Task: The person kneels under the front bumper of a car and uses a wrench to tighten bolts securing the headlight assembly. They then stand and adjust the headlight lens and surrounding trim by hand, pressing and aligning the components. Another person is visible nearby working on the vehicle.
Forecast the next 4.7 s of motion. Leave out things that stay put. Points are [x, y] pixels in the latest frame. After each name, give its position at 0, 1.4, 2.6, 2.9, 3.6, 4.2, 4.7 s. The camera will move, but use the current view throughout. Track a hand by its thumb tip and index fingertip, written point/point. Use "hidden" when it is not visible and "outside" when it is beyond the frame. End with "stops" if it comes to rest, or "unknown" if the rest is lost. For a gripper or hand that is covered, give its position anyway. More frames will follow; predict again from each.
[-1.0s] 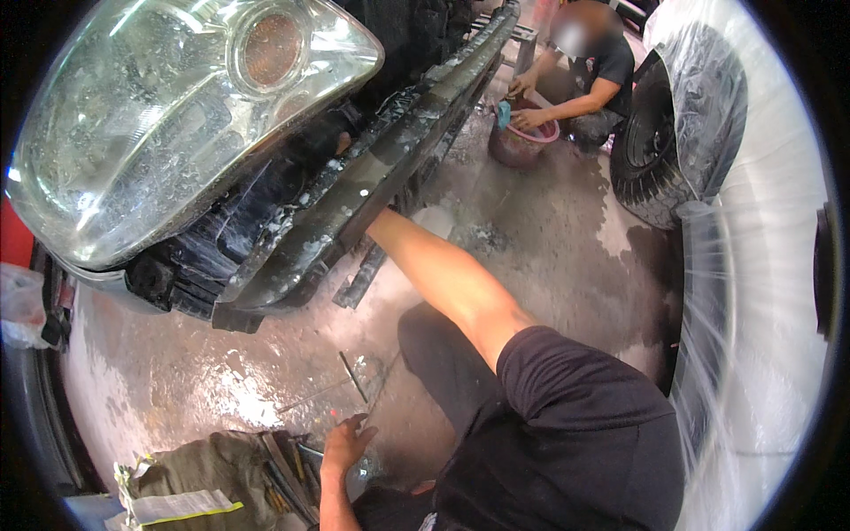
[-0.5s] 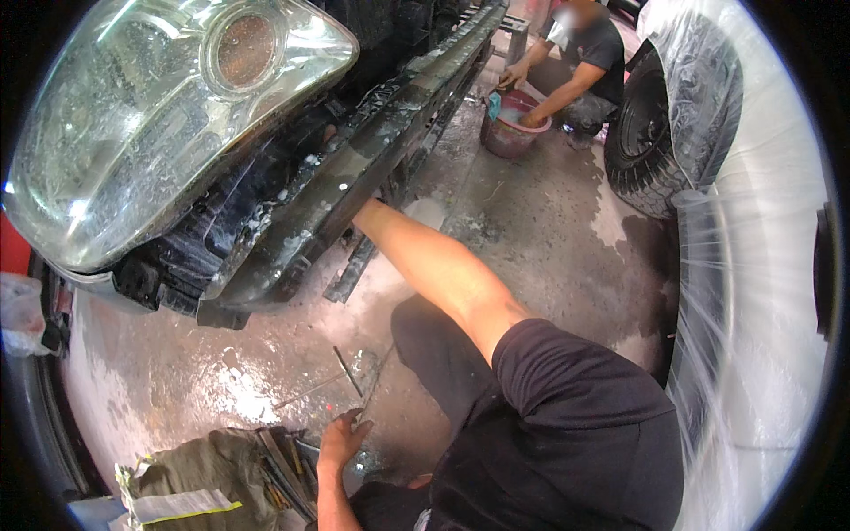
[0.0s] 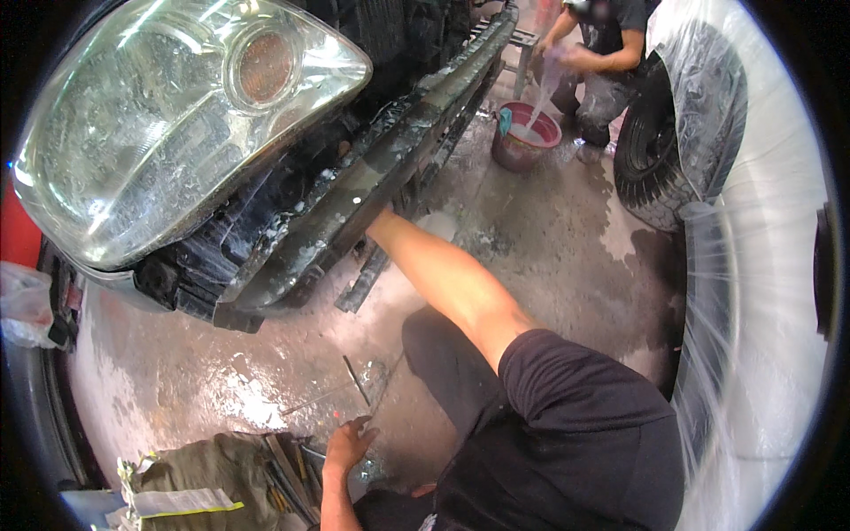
metal T-handle socket wrench: [331, 386] [331, 386] [345, 428] [337, 421] [280, 445] [280, 445] hidden
black power cord: hidden hidden outside outside [392, 511] outside hidden
left hand: [377, 432]/[367, 418] [419, 457]/[409, 446] [336, 465]/[326, 455] outside/[251, 530] outside unknown
right hand: [334, 191]/[337, 184] [316, 375]/[314, 369] [373, 421]/[374, 416] [371, 409]/[369, 403] [358, 370]/[350, 363] outside unknown

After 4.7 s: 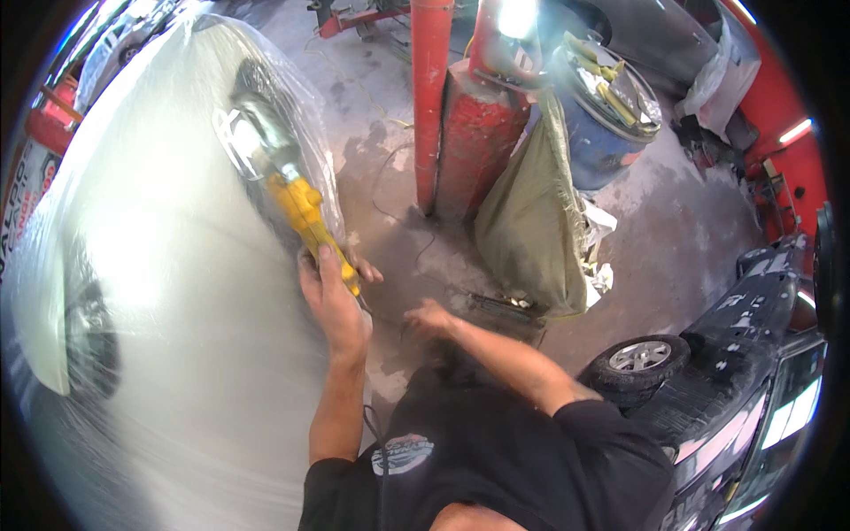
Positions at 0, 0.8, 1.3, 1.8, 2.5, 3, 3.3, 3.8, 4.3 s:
yellow-handled caged work light: [287, 190] outside outside outside outside outside outside outside outside
black power cord: [392, 323] [370, 191] [357, 28] outside outside [320, 2] [329, 14] [389, 34] [442, 96]
left hand: [322, 244]/[336, 245] [222, 22]/[236, 29] outside/[259, 6] outside outside outside outside unknown
right hand: [403, 311]/[413, 307] [371, 129]/[367, 126] outside outside outside outside outside [375, 56]/[381, 54] [355, 108]/[355, 117]

